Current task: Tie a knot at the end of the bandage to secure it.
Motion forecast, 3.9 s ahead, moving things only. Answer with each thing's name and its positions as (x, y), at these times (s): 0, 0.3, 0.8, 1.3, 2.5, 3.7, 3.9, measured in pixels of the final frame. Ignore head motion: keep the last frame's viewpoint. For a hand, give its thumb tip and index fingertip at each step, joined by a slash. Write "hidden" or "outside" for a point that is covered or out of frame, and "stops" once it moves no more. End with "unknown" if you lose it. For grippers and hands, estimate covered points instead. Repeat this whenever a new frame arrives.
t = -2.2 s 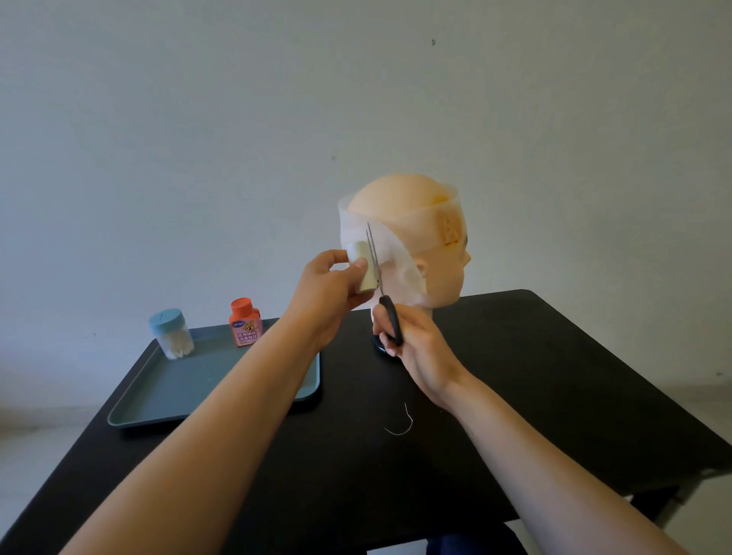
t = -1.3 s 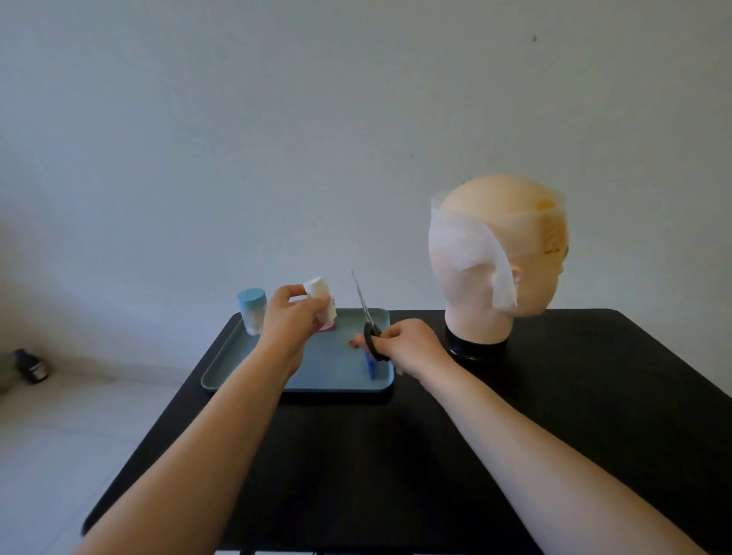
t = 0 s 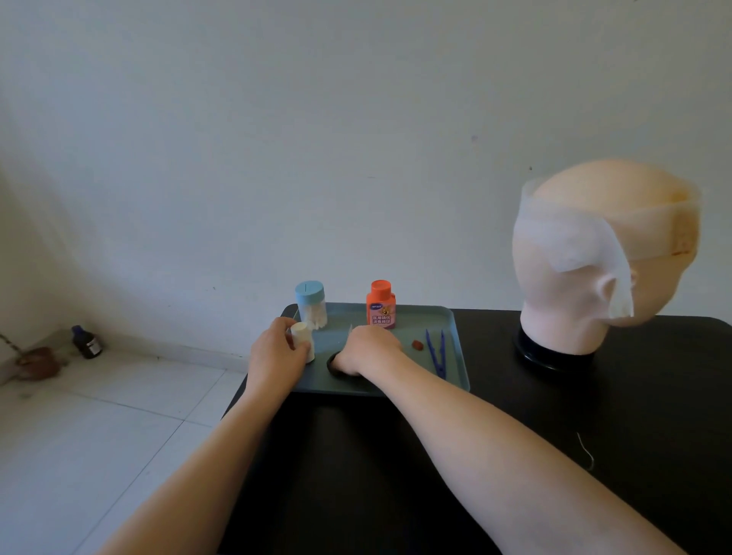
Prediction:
black-handled scissors: (339, 360) (344, 367) (353, 362) (362, 357) stops
white gauze strip: (600, 238) (600, 238) (600, 238) (610, 240) (564, 238) (584, 228) (584, 231)
left hand: (302, 338)/(298, 328) (303, 341)/(293, 323) (407, 296)/(398, 264) (586, 283)/(612, 235) (499, 237)/(521, 236) (541, 241)/(555, 249) (546, 239)/(551, 252)
right hand: (341, 361)/(356, 358) (350, 352)/(355, 354) (457, 284)/(454, 266) (641, 288)/(665, 295) (599, 237)/(589, 235) (567, 251)/(568, 223) (576, 238)/(569, 247)

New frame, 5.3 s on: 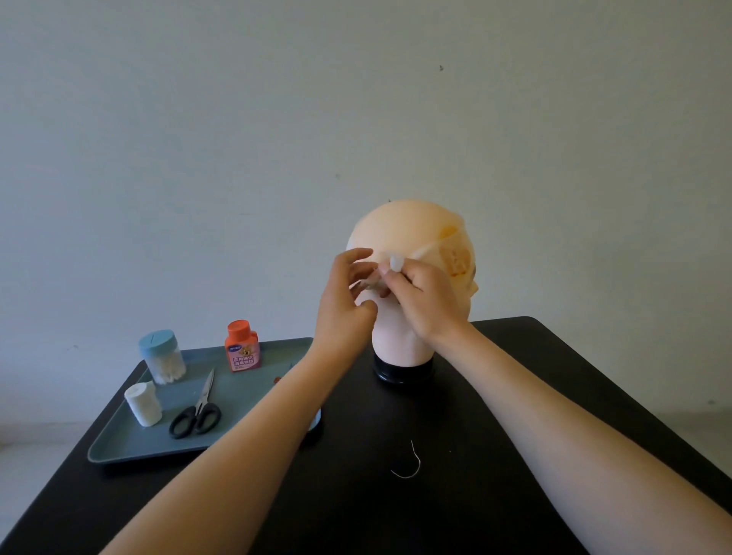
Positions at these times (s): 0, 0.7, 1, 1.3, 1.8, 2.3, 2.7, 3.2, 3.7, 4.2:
white gauze strip: (396, 266) (392, 271) (387, 274) (387, 272) (391, 273) (396, 272) (399, 269) (384, 262) (379, 265) (380, 273)
left hand: (367, 306)/(376, 255) (358, 289)/(368, 267) (362, 281)/(367, 271) (370, 266)/(371, 270) (358, 276)/(354, 271) (351, 275)/(341, 265) (369, 273)/(367, 266) (367, 271)/(364, 261) (346, 279)/(360, 257) (370, 295)/(372, 298)
right hand: (384, 262)/(372, 282) (384, 297)/(372, 291) (380, 291)/(388, 287) (382, 286)/(391, 288) (407, 286)/(403, 291) (424, 295)/(422, 293) (397, 268)/(418, 256) (385, 255)/(385, 259) (376, 265)/(387, 288) (383, 264)/(389, 287)

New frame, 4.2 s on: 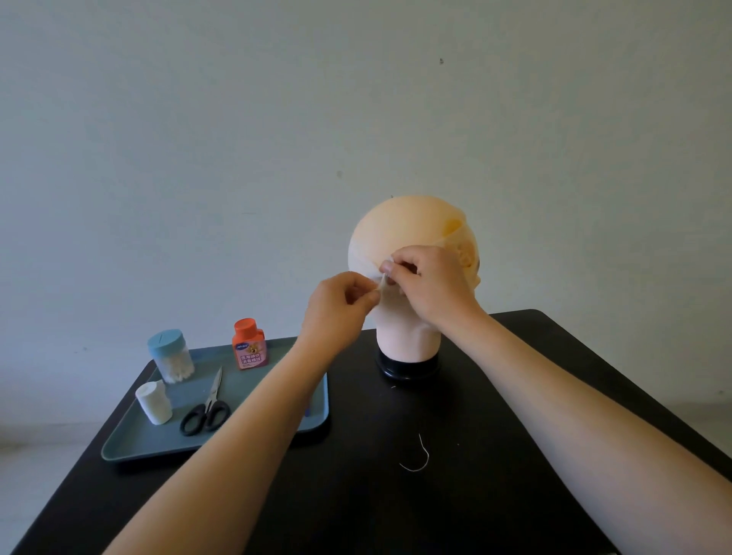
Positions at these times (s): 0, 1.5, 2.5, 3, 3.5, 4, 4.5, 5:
white gauze strip: (384, 268) (393, 264) (415, 269) (415, 257) (411, 250) (407, 253) (412, 249) (411, 243)
left hand: (376, 290)/(377, 293) (378, 263)/(388, 257) (381, 271)/(353, 255) (436, 267)/(357, 256) (405, 268)/(351, 246) (369, 258)/(376, 257) (384, 284)/(404, 282) (357, 270)/(391, 275)
right hand: (387, 259)/(394, 282) (404, 258)/(407, 268) (486, 258)/(484, 237) (496, 235)/(460, 245) (494, 236)/(481, 258) (510, 246)/(476, 256) (502, 266)/(465, 269) (487, 274)/(463, 281)

